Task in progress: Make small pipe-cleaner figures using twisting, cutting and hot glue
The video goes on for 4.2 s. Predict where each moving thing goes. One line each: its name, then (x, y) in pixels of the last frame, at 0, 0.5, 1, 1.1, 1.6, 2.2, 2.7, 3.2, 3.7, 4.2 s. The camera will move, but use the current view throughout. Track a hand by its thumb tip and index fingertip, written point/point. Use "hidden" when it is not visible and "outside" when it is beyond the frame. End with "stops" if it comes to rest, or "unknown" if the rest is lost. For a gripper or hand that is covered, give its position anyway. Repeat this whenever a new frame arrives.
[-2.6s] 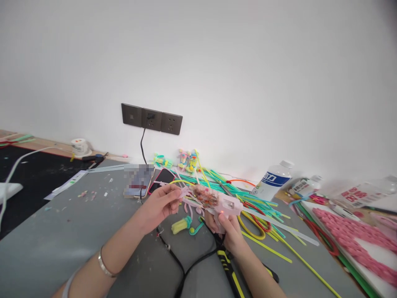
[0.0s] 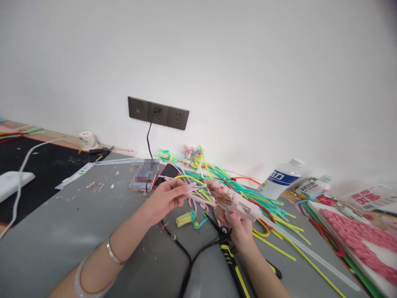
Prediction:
pink hot glue gun: (236, 204) (230, 200) (227, 200) (227, 201) (225, 201) (236, 194) (232, 174) (72, 185) (81, 206) (84, 209)
left hand: (189, 186)/(185, 192) (187, 182)/(182, 189) (189, 185)/(183, 190) (189, 184)/(183, 190) (191, 184)/(183, 190) (188, 185)/(184, 188) (189, 194)/(186, 196) (193, 205)/(191, 206) (193, 201)/(191, 203) (192, 190)/(188, 192)
right hand: (231, 212)/(225, 223) (233, 209)/(227, 227) (231, 210)/(225, 226) (231, 210)/(227, 228) (230, 210)/(212, 216) (245, 202)/(223, 208) (246, 179)/(227, 202) (71, 204)/(94, 175) (82, 236)/(95, 196) (225, 198)/(227, 206)

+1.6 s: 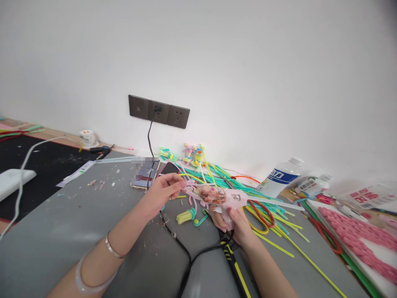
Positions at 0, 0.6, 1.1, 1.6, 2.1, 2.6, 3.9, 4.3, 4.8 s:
pink hot glue gun: (224, 199) (235, 192) (231, 172) (73, 182) (82, 203) (85, 206) stops
small pink pipe-cleaner figure: (189, 187) (188, 184) (187, 191) (190, 195) (191, 195) (193, 189) (208, 233) (206, 276) (205, 275)
black and yellow pliers: (228, 246) (228, 246) (228, 246) (228, 246) (228, 246) (228, 246) (237, 239) (232, 249) (234, 251)
left hand: (190, 182)/(182, 188) (187, 183)/(183, 186) (189, 191)/(185, 194) (192, 203)/(190, 204) (192, 199)/(190, 201) (192, 188)/(188, 190) (207, 229)/(203, 228) (211, 276)/(206, 274) (209, 275)/(205, 273)
right hand: (229, 207)/(212, 213) (244, 200)/(222, 206) (245, 177)/(226, 199) (72, 201)/(95, 173) (83, 232)/(96, 194) (224, 196)/(226, 204) (242, 257)/(238, 230) (240, 273)/(234, 243) (241, 277)/(236, 250)

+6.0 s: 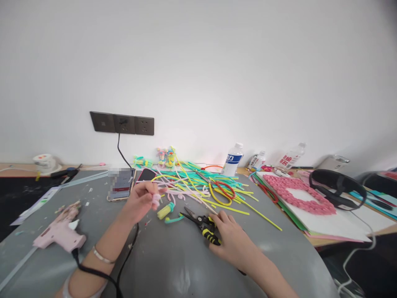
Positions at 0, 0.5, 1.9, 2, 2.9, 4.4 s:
small pink pipe-cleaner figure: (156, 199) (183, 225) (172, 189) (171, 188) (173, 189) (174, 192)
red and yellow scissors: (220, 190) (220, 190) (229, 192) (219, 188) (200, 193) (200, 193)
teal pipe cleaner with coiled yellow end: (174, 219) (174, 228) stops
left hand: (154, 196)/(154, 200) (184, 224)/(184, 221) (173, 188)/(171, 190) (171, 187)/(169, 190) (173, 187)/(168, 192) (173, 192)/(166, 198)
right hand: (214, 244)/(208, 219) (217, 239)/(206, 215) (221, 193)/(230, 196) (211, 188)/(217, 190) (197, 196)/(201, 192) (198, 197)/(202, 192)

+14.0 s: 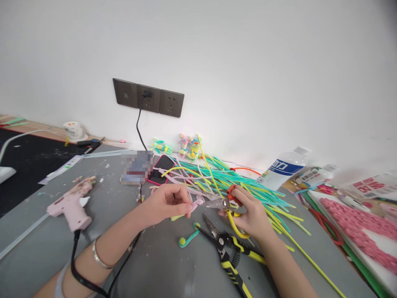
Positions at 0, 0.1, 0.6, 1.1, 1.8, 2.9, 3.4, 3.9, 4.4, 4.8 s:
small pink pipe-cleaner figure: (197, 203) (197, 203) (197, 203) (197, 203) (197, 202) (190, 191) stops
red and yellow scissors: (229, 206) (229, 206) (229, 206) (229, 206) (229, 206) (232, 201) (236, 199) (229, 200) (226, 201) (226, 200)
left hand: (195, 207)/(183, 209) (195, 207)/(183, 210) (196, 207)/(183, 209) (195, 207)/(183, 209) (196, 207)/(182, 209) (189, 192)/(180, 195) (191, 190)/(186, 190) (193, 191)/(188, 192) (194, 192)/(187, 196) (195, 192)/(187, 195)
right hand: (222, 207)/(229, 203) (222, 207)/(229, 202) (221, 207)/(228, 202) (222, 206)/(228, 203) (221, 208)/(229, 203) (224, 204)/(234, 204) (228, 198)/(235, 199) (222, 202)/(232, 202) stops

